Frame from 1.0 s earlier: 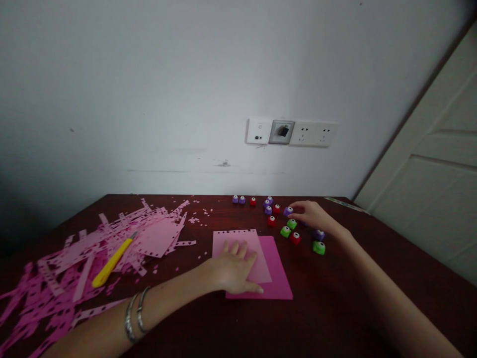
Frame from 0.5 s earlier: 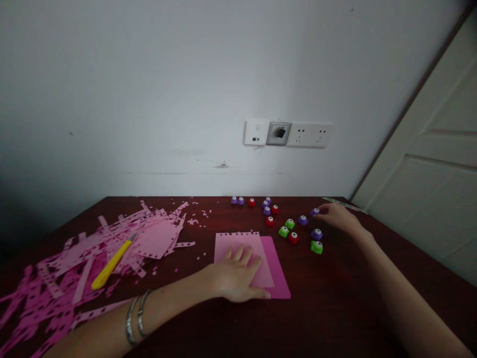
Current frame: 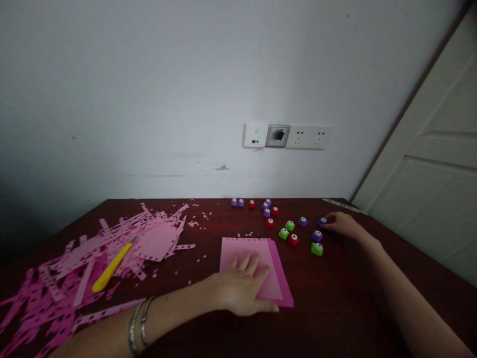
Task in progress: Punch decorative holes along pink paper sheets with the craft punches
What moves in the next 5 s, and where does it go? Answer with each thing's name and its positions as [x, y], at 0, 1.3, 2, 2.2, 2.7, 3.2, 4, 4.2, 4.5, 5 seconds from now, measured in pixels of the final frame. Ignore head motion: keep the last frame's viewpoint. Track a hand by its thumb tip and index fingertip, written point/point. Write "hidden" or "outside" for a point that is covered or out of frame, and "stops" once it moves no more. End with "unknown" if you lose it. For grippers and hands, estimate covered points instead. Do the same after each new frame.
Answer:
purple craft punch: [234, 202] [234, 202] [234, 202] [234, 202] [235, 202] [235, 201] [249, 226] [250, 228] stops
right hand: [322, 226]/[324, 222] [281, 213]/[280, 210] [273, 197]/[271, 192] [261, 199]/[258, 195] [238, 203]/[236, 199] [237, 203]/[235, 198] [253, 229]/[250, 221] [253, 233]/[251, 223] stops

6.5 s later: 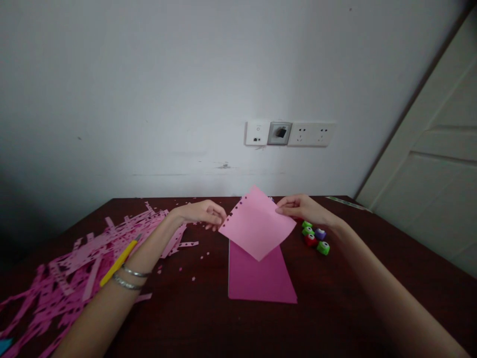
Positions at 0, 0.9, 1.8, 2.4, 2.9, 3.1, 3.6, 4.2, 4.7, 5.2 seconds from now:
light pink paper sheet: [258, 223] [270, 266] [275, 260] stops
left hand: [224, 225]/[226, 227] [243, 236]/[243, 240] [251, 233]/[250, 226] [252, 235]/[253, 229] [244, 232]/[243, 233] [245, 231]/[244, 233] [243, 224]/[243, 227] [248, 214]/[243, 221] [256, 225]/[246, 231] [258, 229]/[245, 233]
right hand: [277, 212]/[274, 213] [272, 238]/[271, 241] [275, 233]/[273, 237] [275, 233]/[272, 236] [274, 232]/[272, 236] [273, 233]/[272, 236] [271, 231]/[274, 234] [251, 222]/[263, 233] [246, 230]/[260, 235] [248, 232]/[260, 234]

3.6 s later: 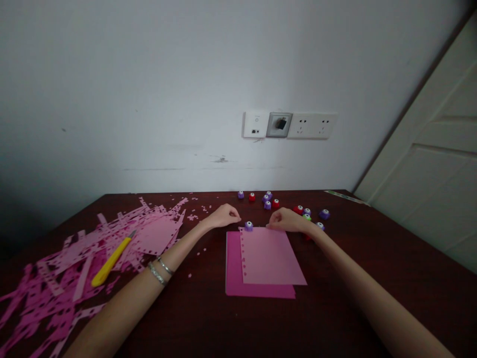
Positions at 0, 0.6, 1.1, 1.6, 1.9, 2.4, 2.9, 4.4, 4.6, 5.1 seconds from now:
light pink paper sheet: [269, 255] [270, 254] [270, 254] [270, 254] [270, 254] [270, 256] [269, 258] [259, 260] stops
purple craft punch: [248, 227] [248, 227] [248, 227] [249, 228] [248, 227] [249, 226] [254, 221] [290, 224] stops
left hand: [240, 219]/[240, 222] [245, 209]/[240, 217] [254, 221]/[244, 227] [256, 224]/[242, 229] [252, 220]/[242, 224] [258, 274]/[258, 248] [255, 281]/[257, 255] [236, 288]/[237, 244] [238, 278]/[238, 241] [241, 263]/[242, 235]
right hand: [269, 226]/[272, 229] [248, 217]/[261, 228] [244, 225]/[258, 230] [245, 227]/[258, 229] [249, 224]/[259, 229] [251, 231]/[248, 224] [255, 226]/[254, 223] [270, 302]/[259, 261] [272, 295]/[260, 258] [273, 289]/[260, 254]

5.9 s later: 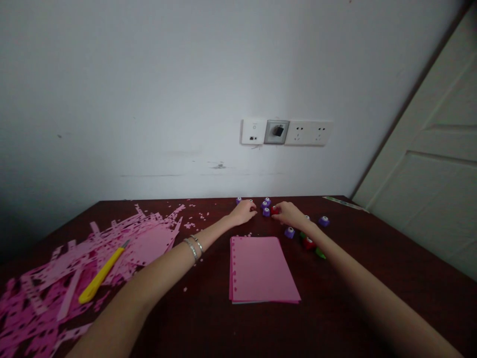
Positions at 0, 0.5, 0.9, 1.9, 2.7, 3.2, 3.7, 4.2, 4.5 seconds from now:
purple craft punch: [266, 212] [267, 211] [266, 212] [246, 231] stops
left hand: [257, 213]/[258, 213] [264, 215]/[264, 215] [265, 217]/[263, 213] [245, 236]/[245, 231] [244, 235]/[244, 227] [235, 250]/[233, 237] stops
right hand: [273, 216]/[274, 217] [270, 215]/[269, 215] [268, 215]/[268, 216] [251, 234]/[248, 230] [250, 233]/[247, 228] [261, 248]/[257, 237] stops

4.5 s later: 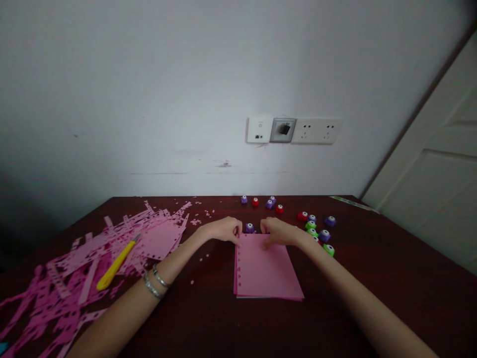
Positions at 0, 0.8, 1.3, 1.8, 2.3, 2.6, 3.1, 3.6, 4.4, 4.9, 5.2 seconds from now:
left hand: [240, 246]/[239, 238] [242, 236]/[238, 239] [241, 234]/[236, 237] [241, 233]/[235, 236] [239, 230]/[236, 233] [239, 229]/[236, 232] [240, 224]/[235, 226] [252, 217]/[240, 225] [256, 228]/[244, 229] stops
right hand: [266, 248]/[265, 235] [267, 234]/[266, 236] [268, 232]/[266, 237] [267, 231]/[265, 234] [266, 229]/[264, 233] [266, 228]/[264, 232] [263, 225]/[264, 228] [248, 223]/[262, 232] [250, 230]/[254, 229] [250, 230]/[255, 232] [248, 229]/[255, 233]

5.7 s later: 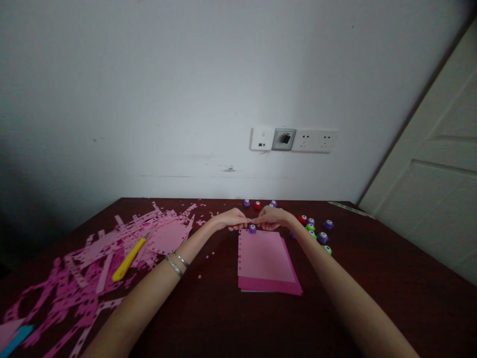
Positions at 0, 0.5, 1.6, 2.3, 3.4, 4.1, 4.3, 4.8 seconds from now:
light pink paper sheet: [263, 255] [265, 256] [265, 261] [264, 262] [264, 265] stops
purple craft punch: [252, 229] [252, 228] [287, 221] hidden [294, 228] stops
left hand: [255, 221]/[245, 229] [268, 281]/[266, 253] [267, 294]/[269, 260] [269, 291]/[269, 263] [249, 247]/[243, 229] [270, 215]/[271, 215] [277, 215]/[277, 213] [279, 216]/[278, 214]
right hand: [250, 224]/[260, 228] [255, 231]/[251, 226] [288, 223]/[291, 223] unknown

